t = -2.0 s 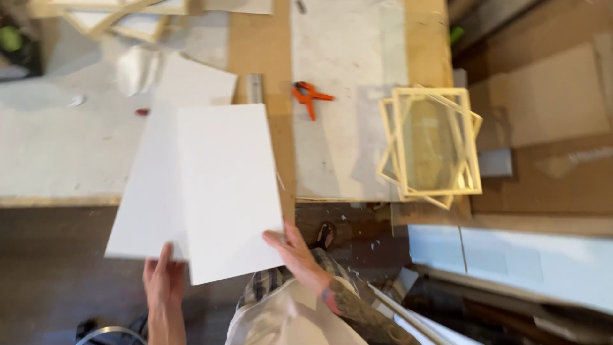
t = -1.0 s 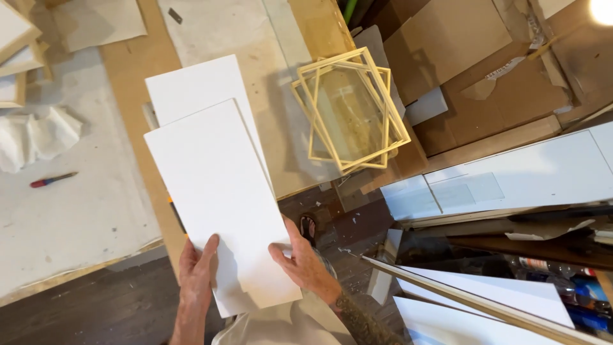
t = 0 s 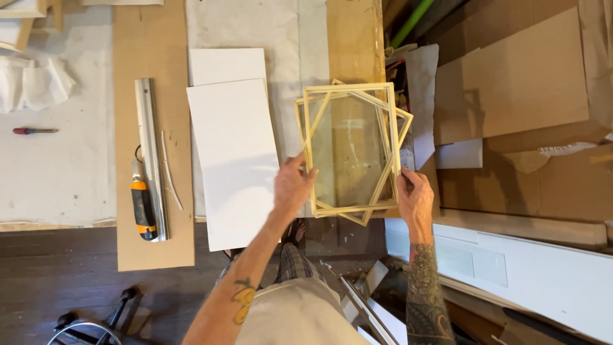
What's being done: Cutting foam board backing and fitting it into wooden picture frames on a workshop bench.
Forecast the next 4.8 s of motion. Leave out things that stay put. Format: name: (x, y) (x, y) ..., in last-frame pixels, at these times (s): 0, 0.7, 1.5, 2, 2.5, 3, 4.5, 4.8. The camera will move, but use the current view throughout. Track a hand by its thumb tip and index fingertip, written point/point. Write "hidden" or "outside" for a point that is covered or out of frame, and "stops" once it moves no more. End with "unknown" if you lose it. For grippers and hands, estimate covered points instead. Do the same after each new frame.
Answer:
light wooden picture frame: (351, 149) (213, 162) (84, 189) (60, 180) stops
light wooden picture frame: (352, 152) (352, 152) (352, 152) (352, 152) (352, 152) (352, 152) (334, 18) (330, 17)
clear glass pane: (351, 149) (213, 162) (84, 189) (60, 180) stops
left hand: (318, 173)/(308, 158) (155, 199)/(151, 181) (22, 215)/(21, 203) (73, 206)/(73, 188) (216, 183)/(197, 165) (250, 180)/(246, 163) (294, 45)/(294, 40) (290, 48)/(291, 42)
right hand: (400, 177)/(402, 170) (269, 197)/(273, 186) (94, 226)/(105, 216) (199, 224)/(217, 212) (328, 242)/(330, 236) (377, 227)/(383, 219) (379, 38)/(380, 26) (373, 38)/(374, 25)

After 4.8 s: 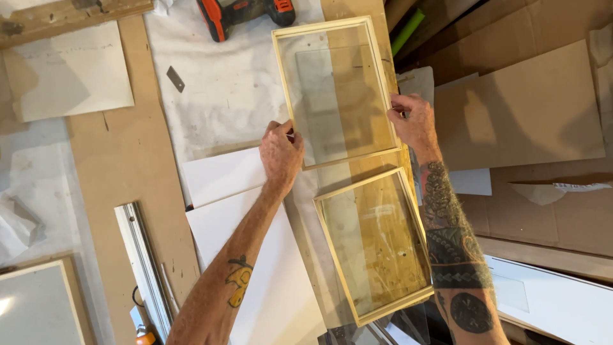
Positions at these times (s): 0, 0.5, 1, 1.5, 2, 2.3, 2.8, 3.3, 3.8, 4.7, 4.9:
short white foam board offcut: (263, 273) (263, 273) (263, 273) (251, 293) (348, 216) (347, 190) (500, 277) (407, 328) (388, 317) outside outside
long white foam board offcut: (241, 225) (241, 225) (241, 225) (245, 261) (190, 255) (196, 253) (342, 237) (253, 243) (239, 320) outside outside
left hand: (296, 137)/(295, 128) (293, 145)/(292, 137) (244, 328)/(204, 311) (231, 333)/(217, 312) (192, 328)/(188, 316) (196, 324)/(192, 313) (315, 277)/(319, 276) (237, 324)/(238, 320) outside outside outside
right hand: (389, 113)/(388, 97) (383, 121)/(385, 107) (298, 325)/(314, 285) (296, 331)/(304, 297) (396, 266)/(401, 239) (393, 229)/(394, 209) outside/(526, 319) outside/(463, 342) outside/(441, 333) outside outside

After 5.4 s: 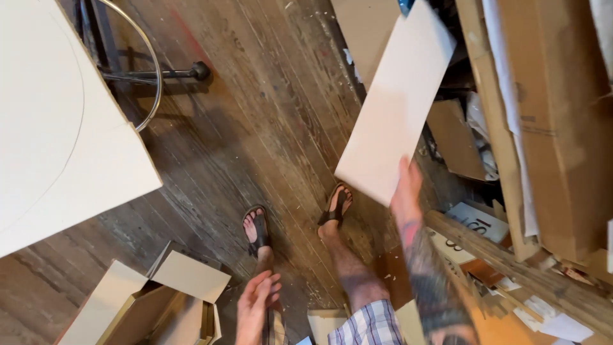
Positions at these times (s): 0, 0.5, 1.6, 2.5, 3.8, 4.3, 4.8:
short white foam board offcut: (393, 110) (429, 24) (429, 24) hidden hidden hidden hidden
long white foam board offcut: (398, 98) (431, 20) (431, 20) hidden hidden hidden hidden
left hand: (267, 280)/(271, 272) (139, 303)/(162, 269) (314, 254)/(311, 252) outside unknown
right hand: (405, 157)/(400, 153) (380, 228)/(377, 214) outside outside outside outside unknown

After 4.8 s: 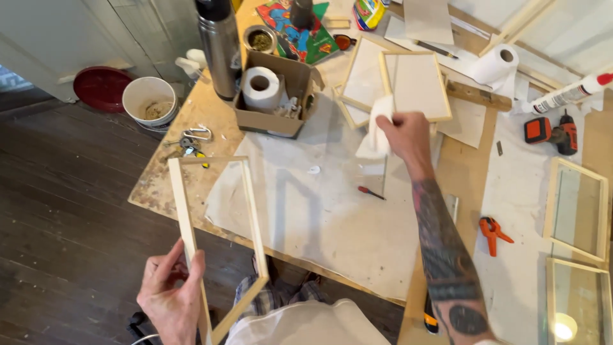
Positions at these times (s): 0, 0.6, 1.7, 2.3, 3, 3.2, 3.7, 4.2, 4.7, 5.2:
light wooden picture frame: (218, 244) (193, 231) (203, 234) (311, 281) (352, 308) (355, 315) (341, 315) (290, 295) (296, 275) (320, 271)
clear glass pane: (395, 139) (317, 109) (315, 129) stops
white paper towel: (376, 129) (320, 86) (310, 96) stops
long brown fibreboard strip: (462, 192) (462, 192) (462, 192) (462, 192) (436, 204) (452, 210) (479, 216) stops
orange spring clamp: (494, 234) (494, 234) (494, 234) (494, 234) (494, 234) (494, 234) (494, 234) (514, 233) (539, 209) (539, 209)
small red-handled screwdriver: (371, 193) (371, 193) (371, 193) (371, 193) (371, 193) (371, 193) (371, 193) (371, 193) (371, 193) (397, 265)
metal straightedge ruler: (446, 252) (446, 252) (446, 252) (446, 252) (431, 255) (451, 260) (488, 272) stops
orange and black utility knife: (431, 314) (431, 314) (431, 314) (431, 314) (426, 294) (449, 302) (486, 312) stops
left hand: (200, 254)/(179, 240) (175, 252)/(158, 236) (178, 252)/(164, 233) (257, 285)/(255, 261) (307, 308)/(303, 294) (309, 315)/(305, 301) (295, 318)/(292, 304) (243, 307)/(238, 297) (251, 275)/(247, 266) (275, 271)/(271, 260)
right hand: (381, 122)/(397, 138) (318, 77)/(324, 84) (317, 69)/(336, 81) (389, 265)/(376, 249) (458, 335)/(443, 335) (479, 339)/outside outside (503, 232)/(517, 226) (382, 204)/(384, 187) (387, 239)/(382, 247)

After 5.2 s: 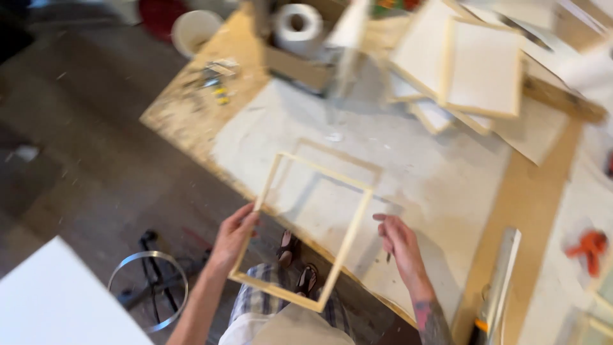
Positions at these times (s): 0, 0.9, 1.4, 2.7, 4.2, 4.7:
light wooden picture frame: (302, 230) (315, 319) hidden (421, 278) (402, 227) (408, 227)
large white foam board with pencilled circle: (62, 302) outside outside (335, 213) (351, 206) (352, 204)
left hand: (256, 215)/(257, 204) outside outside (270, 184)/(262, 179) (361, 228)/(370, 203) (365, 225)/(373, 204)
right hand: (386, 219)/(377, 227) outside/(341, 343) unknown

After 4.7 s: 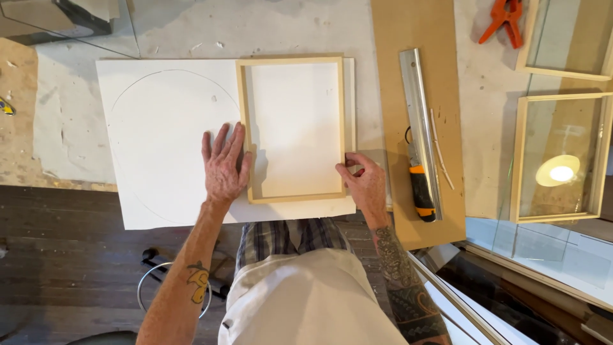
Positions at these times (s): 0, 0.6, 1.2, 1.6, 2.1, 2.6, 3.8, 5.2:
light wooden picture frame: (293, 128) (293, 127) (291, 124) (291, 125) (291, 126) (291, 122) (302, 119) (304, 112)
left hand: (250, 154)/(243, 128) (248, 151)/(238, 126) (247, 148)/(243, 126) (246, 150)/(242, 127) (251, 155)/(238, 126) (266, 200)/(246, 155) (274, 199)/(257, 151) (273, 194)/(259, 150)
right hand: (335, 168)/(344, 158) (334, 165)/(343, 156) (335, 163)/(342, 155) (334, 165)/(342, 156) (337, 150)/(347, 142) (347, 68)/(340, 51) (358, 70)/(350, 52) (361, 72)/(358, 67)

